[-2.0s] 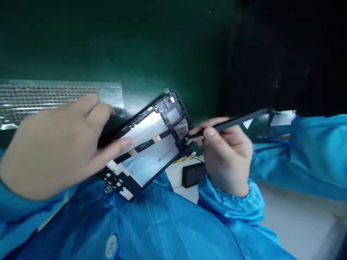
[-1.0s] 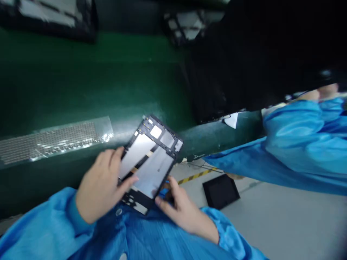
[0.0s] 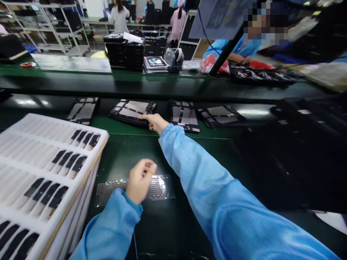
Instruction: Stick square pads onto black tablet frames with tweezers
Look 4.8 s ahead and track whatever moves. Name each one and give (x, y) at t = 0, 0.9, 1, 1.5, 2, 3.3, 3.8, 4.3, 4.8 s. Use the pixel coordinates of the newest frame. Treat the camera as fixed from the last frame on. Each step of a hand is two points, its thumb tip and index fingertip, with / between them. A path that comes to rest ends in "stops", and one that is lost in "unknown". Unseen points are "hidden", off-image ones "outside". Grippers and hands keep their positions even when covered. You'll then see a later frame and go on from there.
black tweezers: hidden (185, 180) (175, 170) (176, 173) (174, 174) (176, 177) (204, 223) (200, 215) (176, 179)
black tablet frame: (133, 110) (199, 242) stops
left hand: (158, 162)/(155, 161) (156, 184)/(157, 184) (155, 185)/(156, 186) (156, 186)/(157, 184) (158, 182)/(157, 181) (166, 183)/(157, 181) (169, 187)/(158, 183) (166, 186)/(158, 182) (161, 186)/(157, 183)
right hand: (136, 111)/(138, 108) (176, 187)/(175, 181) (166, 181)/(166, 175) (165, 182)/(167, 176) (167, 183)/(168, 178) (166, 186)/(167, 181) (193, 227)/(190, 219) (181, 220)/(177, 211) (163, 192)/(167, 181)

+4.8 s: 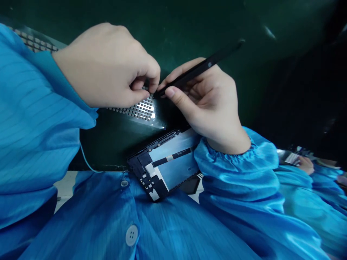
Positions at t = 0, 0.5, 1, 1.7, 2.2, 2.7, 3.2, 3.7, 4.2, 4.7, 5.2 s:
black tweezers: (199, 69) (256, 128) (266, 105) (239, 68) (261, 125) (200, 80) (237, 74) (326, 155) (190, 57) (190, 61) (306, 134)
left hand: (150, 88)/(140, 88) (163, 83)/(144, 85) (161, 86)/(143, 86) (165, 76)/(143, 91) (162, 87)/(145, 88) (154, 84)/(144, 90) (153, 81)/(145, 89) (165, 116)/(155, 102) (154, 85)/(142, 89) (147, 86)/(137, 92) (181, 126)/(147, 111)
right hand: (156, 95)/(167, 79) (222, 127)/(228, 122) (201, 117)/(206, 109) (198, 87)/(196, 87) (220, 120)/(225, 119) (164, 100)/(167, 93) (198, 89)/(197, 85) (263, 153)/(262, 143) (152, 84)/(161, 73) (151, 90)/(162, 77) (277, 133)/(266, 132)

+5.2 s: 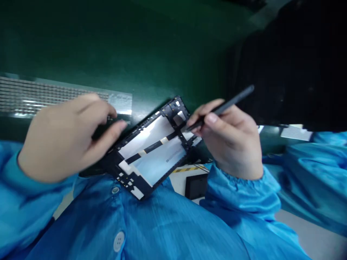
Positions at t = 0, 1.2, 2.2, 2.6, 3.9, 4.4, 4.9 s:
black tweezers: (220, 110) (259, 155) hidden hidden (125, 88) (166, 115) (171, 137)
black tablet frame: (151, 148) (159, 147) outside outside hidden hidden hidden
left hand: (125, 124)/(111, 118) (146, 162)/(126, 137) (105, 84)/(103, 86) (41, 39)/(66, 61) (102, 105)/(104, 106) (105, 103)/(103, 104) (107, 105)/(101, 100)
right hand: (201, 114)/(200, 115) (236, 152)/(234, 150) outside unknown

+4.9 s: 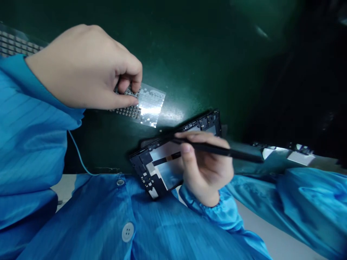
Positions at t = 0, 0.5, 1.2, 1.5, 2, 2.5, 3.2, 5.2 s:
black tweezers: (214, 149) (199, 128) (191, 162) (187, 164) (179, 84) (193, 87) (201, 154) (196, 94)
left hand: (154, 101)/(127, 88) (140, 98)/(129, 86) (134, 97)/(126, 89) (132, 96)/(127, 89) (149, 93)/(128, 90) (153, 95)/(127, 88) (136, 95)/(126, 87) (146, 87)/(125, 85)
right hand: (179, 145)/(188, 136) (172, 134)/(173, 126) (166, 158)/(173, 155) (161, 161)/(168, 155) (143, 102)/(150, 94) (161, 107)/(163, 104) (169, 151)/(173, 145) (161, 115)/(162, 107)

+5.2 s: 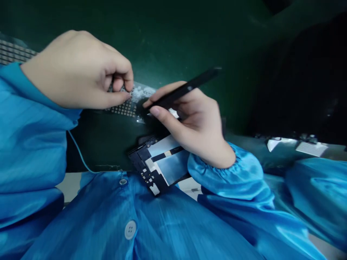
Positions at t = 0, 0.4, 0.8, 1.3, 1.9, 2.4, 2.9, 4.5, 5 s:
black tweezers: (183, 90) (161, 90) (240, 98) (245, 118) (205, 88) (161, 95) (270, 144) (279, 191) (234, 203)
black tablet frame: (171, 154) (171, 154) (171, 154) (171, 154) (171, 154) (171, 154) (171, 154) (185, 147) (196, 161)
right hand: (152, 112)/(154, 104) (129, 112)/(137, 103) (208, 100)/(206, 100) (210, 116)/(217, 111) (163, 111)/(165, 102) (133, 112)/(133, 108) (253, 143)/(247, 139) (259, 183)/(258, 184) (213, 186)/(216, 169)

